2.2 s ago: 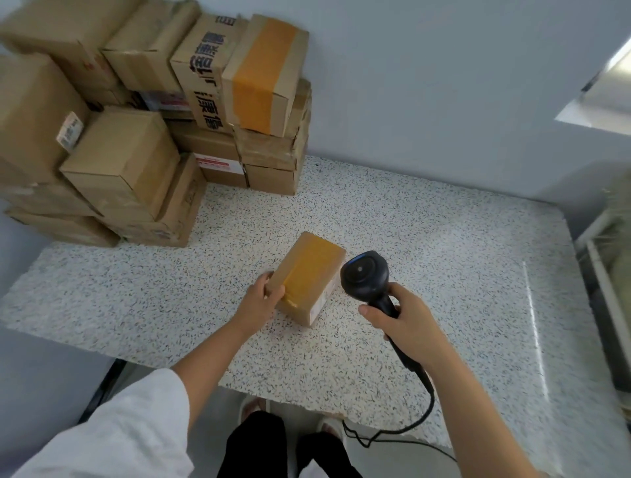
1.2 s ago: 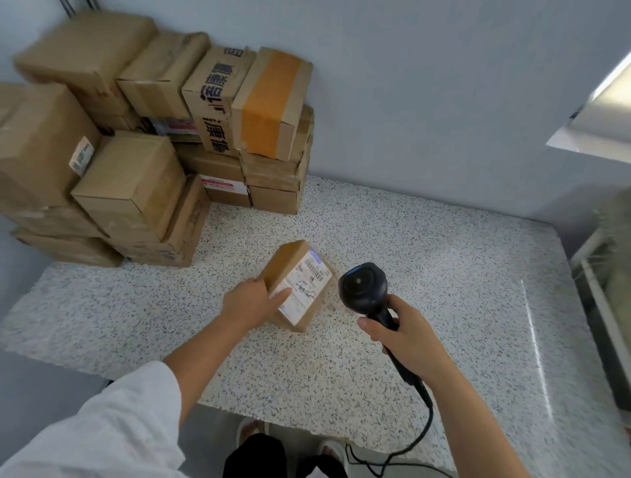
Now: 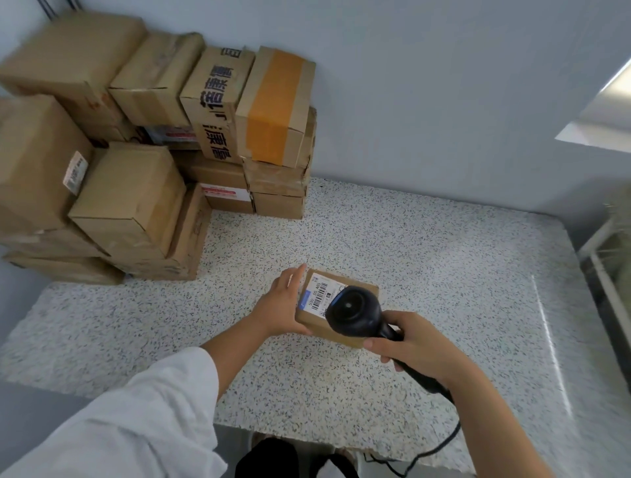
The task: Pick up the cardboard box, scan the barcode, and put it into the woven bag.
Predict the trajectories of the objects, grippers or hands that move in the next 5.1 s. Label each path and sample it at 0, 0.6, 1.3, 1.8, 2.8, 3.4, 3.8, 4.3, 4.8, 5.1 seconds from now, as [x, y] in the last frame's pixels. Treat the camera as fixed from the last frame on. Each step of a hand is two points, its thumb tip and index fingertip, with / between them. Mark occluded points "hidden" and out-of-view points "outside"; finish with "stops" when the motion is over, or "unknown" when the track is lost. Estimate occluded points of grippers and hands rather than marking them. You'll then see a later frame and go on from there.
black handheld barcode scanner: [367, 319] [364, 321] [393, 315] outside outside outside outside outside outside outside
small cardboard box with yellow tape: [333, 306] [335, 306] [341, 312] [481, 323] outside outside outside outside outside outside
left hand: [313, 333]/[303, 260] [313, 332]/[318, 262] [322, 336]/[318, 265] [433, 342]/[433, 253] outside outside outside outside outside outside
right hand: [359, 343]/[364, 336] [357, 343]/[366, 338] [383, 336]/[389, 320] [601, 418]/[618, 402] outside outside outside outside outside outside

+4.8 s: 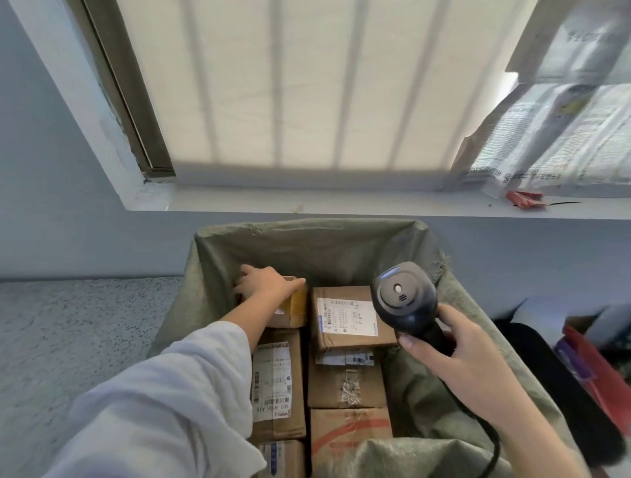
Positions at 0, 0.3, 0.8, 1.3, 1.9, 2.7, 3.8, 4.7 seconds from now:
black handheld barcode scanner: [412, 309] [413, 313] [411, 312] [414, 310] [407, 308] [396, 305] outside hidden
small cardboard box with yellow tape: [281, 304] [282, 302] [279, 304] [281, 305] [282, 308] [288, 307] outside hidden
left hand: [304, 280]/[262, 281] [304, 275]/[263, 268] [313, 289]/[279, 282] [313, 285]/[296, 275] [315, 287]/[284, 281] [312, 291]/[299, 267] outside unknown
right hand: [396, 340]/[403, 318] [398, 344]/[405, 322] [395, 343]/[402, 321] [395, 333]/[405, 316] [388, 329]/[398, 310] [382, 326]/[389, 305] outside unknown

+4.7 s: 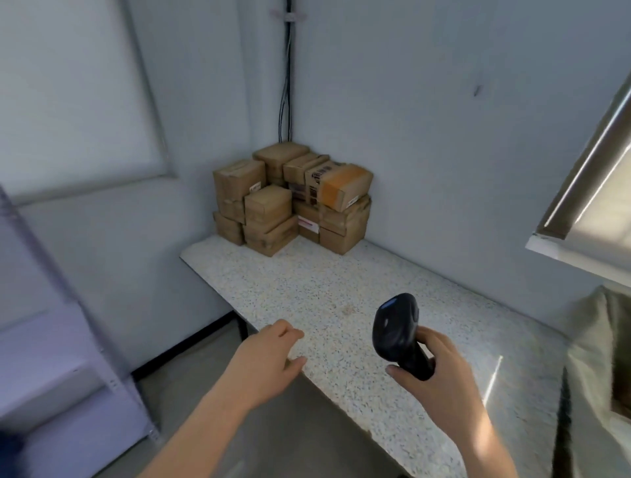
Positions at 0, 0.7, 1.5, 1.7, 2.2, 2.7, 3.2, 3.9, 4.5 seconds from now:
black handheld barcode scanner: [401, 339] [316, 224] [300, 197] [303, 199] [312, 218] [336, 249] [334, 248] stops
oblong cardboard box with QR code label: [268, 208] [268, 208] [268, 208] [271, 206] [290, 237] [302, 279] [309, 278] [299, 277] [307, 287]
left hand: [306, 355]/[308, 325] [274, 243]/[272, 230] [274, 209]/[268, 196] [274, 210]/[263, 194] [276, 256]/[276, 227] [289, 314]/[300, 279] [298, 278]/[297, 265] [309, 287]/[293, 260] [302, 282]/[292, 273]
right hand: [384, 370]/[398, 334] [306, 239]/[315, 220] [289, 207]/[300, 195] [292, 209]/[302, 197] [300, 227]/[311, 216] [324, 260]/[335, 248] [323, 257]/[334, 247] stops

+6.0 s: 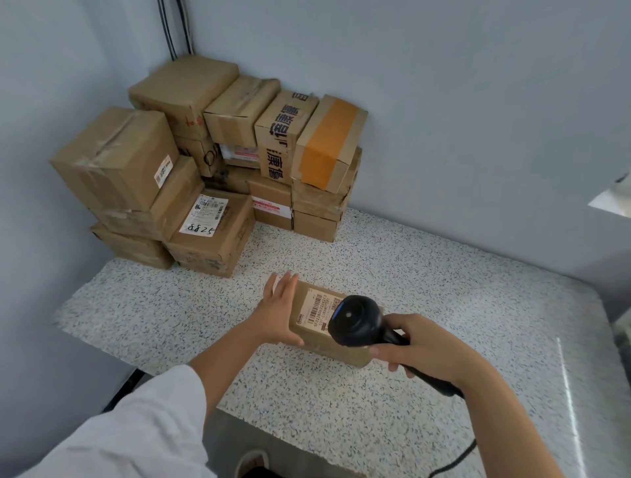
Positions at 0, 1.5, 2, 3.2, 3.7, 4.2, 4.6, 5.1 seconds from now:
black handheld barcode scanner: [368, 328] [410, 320] outside hidden outside outside outside outside
oblong cardboard box with QR code label: [330, 323] [338, 329] [500, 365] outside outside outside outside outside
left hand: [304, 341]/[294, 271] [313, 348]/[315, 281] [468, 399]/[468, 290] outside outside outside outside outside
right hand: [363, 350]/[365, 340] [396, 341]/[403, 326] outside unknown

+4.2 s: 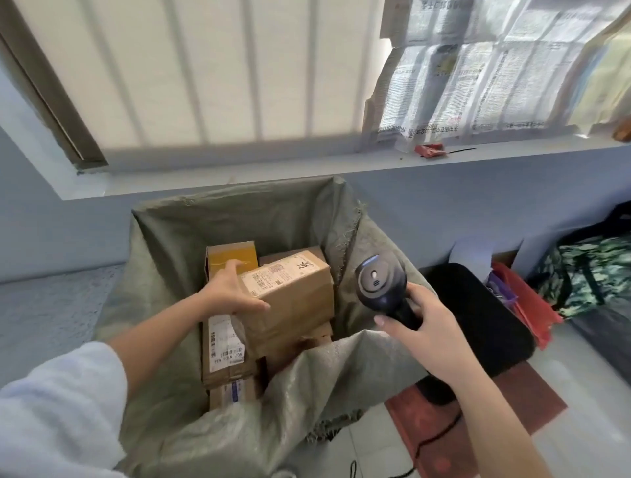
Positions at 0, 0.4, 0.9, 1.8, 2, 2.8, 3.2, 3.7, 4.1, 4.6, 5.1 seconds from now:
black handheld barcode scanner: [388, 293] [385, 270] [377, 265] [382, 277] [366, 285] outside outside hidden outside hidden hidden
oblong cardboard box with QR code label: [286, 301] [315, 317] [306, 325] [307, 326] [301, 327] [301, 327] hidden hidden hidden hidden hidden
left hand: [270, 307]/[243, 262] [298, 301]/[290, 294] [282, 297]/[283, 280] [315, 329]/[318, 300] [293, 325]/[289, 292] outside outside unknown
right hand: [374, 318]/[382, 287] [365, 296]/[377, 264] [361, 286]/[366, 262] [367, 305]/[373, 267] [352, 311]/[358, 280] outside outside unknown

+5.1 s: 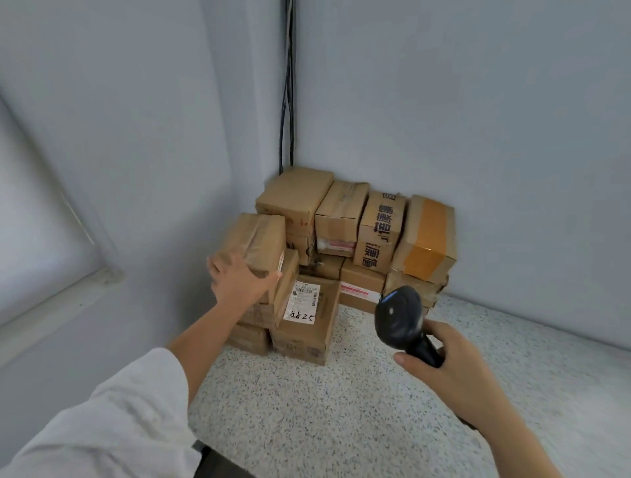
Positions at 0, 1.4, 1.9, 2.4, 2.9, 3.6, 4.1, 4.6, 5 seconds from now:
black handheld barcode scanner: [406, 328] [517, 427] [517, 427] [523, 430] [509, 447] [497, 442] [497, 437] [494, 437] [501, 437]
cardboard box with clear tape and two white labels: [252, 251] [411, 394] [383, 374] [388, 378] [387, 394] [396, 386] stops
left hand: [280, 270]/[235, 244] [420, 428]/[375, 386] [360, 384]/[348, 363] [389, 406]/[351, 359] [369, 412]/[359, 385] [409, 444]/[365, 380] [408, 443]/[368, 381] [408, 444]/[368, 381] [412, 447]/[370, 382]
right hand: [387, 353]/[404, 329] [506, 451]/[517, 430] [513, 451]/[513, 433] [520, 458]/[521, 440] outside/[510, 462] [497, 469]/[497, 456] [494, 466]/[499, 448] [490, 459]/[495, 452] [497, 463]/[500, 451]

